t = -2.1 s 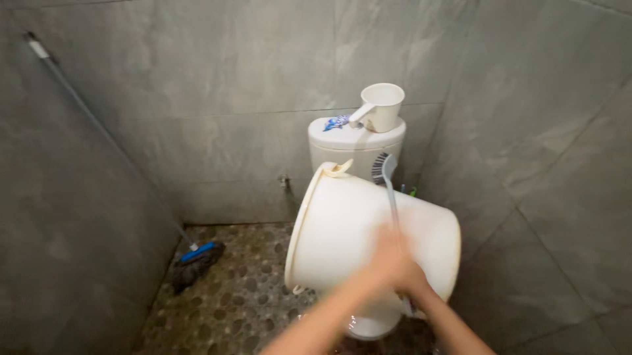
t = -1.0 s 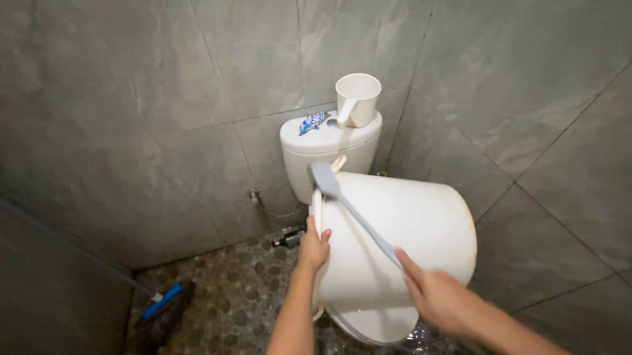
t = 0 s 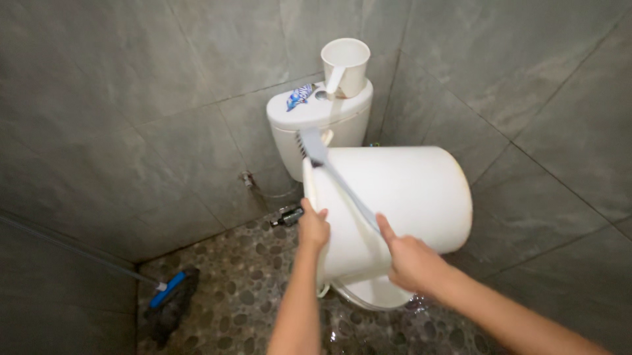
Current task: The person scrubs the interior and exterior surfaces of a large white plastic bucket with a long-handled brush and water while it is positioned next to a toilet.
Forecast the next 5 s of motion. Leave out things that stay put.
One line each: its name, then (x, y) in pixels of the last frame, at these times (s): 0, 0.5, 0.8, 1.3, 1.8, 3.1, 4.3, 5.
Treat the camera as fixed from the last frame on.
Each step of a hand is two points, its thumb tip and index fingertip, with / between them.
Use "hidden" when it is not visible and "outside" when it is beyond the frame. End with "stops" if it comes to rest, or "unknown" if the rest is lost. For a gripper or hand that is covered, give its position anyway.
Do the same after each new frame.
large white plastic bucket: (385, 209) (384, 213) (372, 211) (365, 204) (369, 204) (369, 203) (370, 210) (382, 218)
grey long-handled scrub brush: (357, 202) (377, 225) (446, 209) (433, 224) (413, 240) (447, 218) (405, 226) (424, 204)
left hand: (324, 213)/(309, 203) (329, 212)/(311, 204) (334, 203)/(317, 202) (323, 191)/(321, 192) (324, 191)/(318, 190) (327, 195)/(319, 194) (327, 212)/(319, 211) (353, 229)/(342, 224)
right hand: (404, 266)/(388, 216) (416, 270)/(411, 241) (471, 258)/(474, 231) (451, 266)/(456, 286) (448, 314)/(452, 297) (459, 287)/(468, 275) (458, 276)/(464, 270) (443, 265)/(452, 244)

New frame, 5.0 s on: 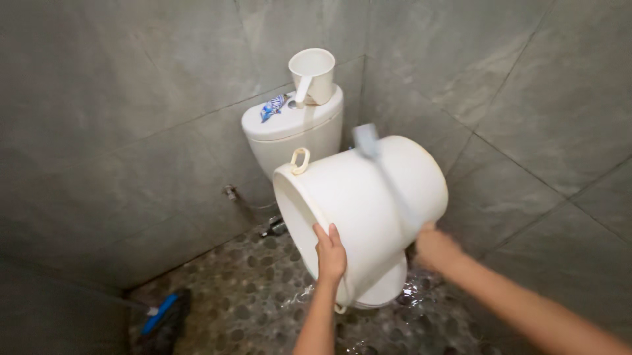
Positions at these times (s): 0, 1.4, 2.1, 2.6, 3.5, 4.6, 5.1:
large white plastic bucket: (359, 213) (361, 207) (364, 211) (345, 205) stops
grey long-handled scrub brush: (399, 197) (346, 218) (384, 185) (379, 203) (361, 215) (364, 239) (361, 216)
left hand: (332, 226)/(322, 222) (337, 220)/(327, 215) (326, 193)/(310, 194) (326, 213)/(316, 208) (328, 206)/(312, 209) (332, 214)/(313, 215) (334, 215)/(318, 220)
right hand: (420, 253)/(427, 233) (382, 264)/(376, 231) (414, 224)/(408, 194) (415, 246)/(406, 214) (400, 259)/(406, 251) (417, 270)/(423, 279) (396, 262)/(411, 259)

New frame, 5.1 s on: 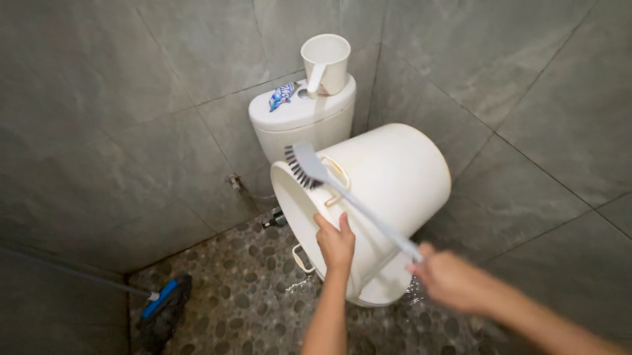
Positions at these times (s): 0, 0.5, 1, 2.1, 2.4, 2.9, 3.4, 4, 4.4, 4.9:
grey long-handled scrub brush: (373, 217) (391, 196) (387, 191) (404, 186) (411, 191) (407, 191) (409, 195) (410, 195) (373, 168) (366, 166)
right hand: (409, 267)/(425, 265) (439, 241)/(428, 198) (428, 231)/(425, 201) (466, 235)/(441, 197) (475, 240)/(450, 201) (473, 240)/(449, 206) (469, 243)/(446, 205) (479, 248)/(454, 211) (418, 206)/(398, 178) (403, 201)/(386, 175)

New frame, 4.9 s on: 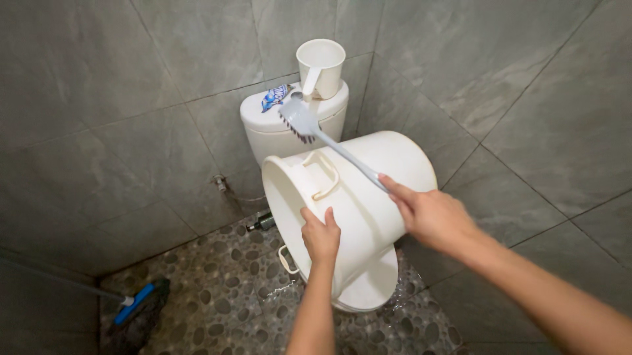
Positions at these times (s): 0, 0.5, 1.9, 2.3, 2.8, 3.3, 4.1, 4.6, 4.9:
grey long-handled scrub brush: (358, 165) (366, 172) (331, 196) (323, 185) (322, 193) (351, 211) (338, 201) (340, 219) (337, 204)
left hand: (330, 209)/(312, 213) (331, 206)/(312, 209) (292, 184)/(294, 187) (296, 186)/(297, 188) (293, 185)/(295, 189) (291, 187)/(293, 193) (299, 196)/(296, 194) (292, 195)/(290, 194) (298, 196)/(289, 198)
right hand: (394, 200)/(379, 175) (384, 196)/(375, 179) (368, 230)/(353, 208) (361, 224)/(345, 198) (362, 234)/(344, 206) (371, 240)/(367, 220) (361, 231)/(353, 211) (368, 250)/(355, 224) (353, 224)/(344, 201)

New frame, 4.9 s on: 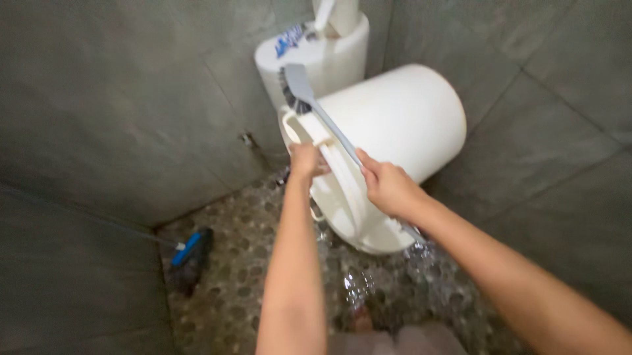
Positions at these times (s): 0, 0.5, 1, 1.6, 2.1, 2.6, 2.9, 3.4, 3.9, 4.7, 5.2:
large white plastic bucket: (373, 144) (371, 143) (370, 143) (369, 141) (368, 134) (365, 131) (368, 132) (376, 134) (377, 135) (380, 130) (382, 133)
grey long-handled scrub brush: (349, 147) (348, 133) (376, 130) (357, 140) (370, 107) (369, 96) (370, 92) (368, 90) (352, 91) (369, 87) (381, 79)
left hand: (314, 144)/(306, 147) (317, 147)/(308, 148) (315, 144)/(306, 144) (311, 138)/(307, 141) (292, 125)/(293, 133) (280, 124)/(278, 135) (280, 124)/(280, 134) (282, 121)/(282, 132) stops
right hand: (365, 167)/(356, 143) (366, 156)/(359, 138) (403, 171)/(394, 146) (397, 172)/(397, 143) (408, 110)/(421, 122) (404, 93)/(417, 104) (402, 86)/(417, 99) (400, 81)/(421, 97) (387, 86)/(407, 99) (401, 80)/(422, 91) (422, 70)/(439, 81)

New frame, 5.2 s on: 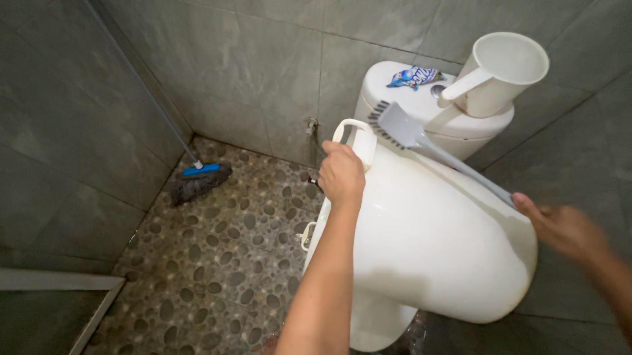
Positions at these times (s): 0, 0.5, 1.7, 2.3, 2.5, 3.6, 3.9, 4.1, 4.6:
large white plastic bucket: (423, 235) (428, 234) (427, 231) (430, 236) (433, 238) (419, 217) stops
grey long-handled scrub brush: (472, 174) (475, 179) (434, 190) (420, 237) (411, 214) (405, 232) (402, 213) (444, 242) (470, 228)
left hand: (342, 143)/(336, 154) (340, 145)/(341, 153) (343, 152)/(342, 160) (346, 153)/(334, 159) (346, 153)/(335, 157) (367, 116)/(373, 103) (366, 114)/(372, 111) (367, 124)/(376, 109) (363, 122)/(370, 103)
right hand: (520, 201)/(530, 224) (515, 203)/(527, 230) (480, 215)/(492, 251) (450, 290)/(449, 316) (426, 257)/(426, 283) (409, 288)/(400, 305) (416, 256)/(414, 269) (468, 276)/(475, 298) (493, 251)/(513, 271)

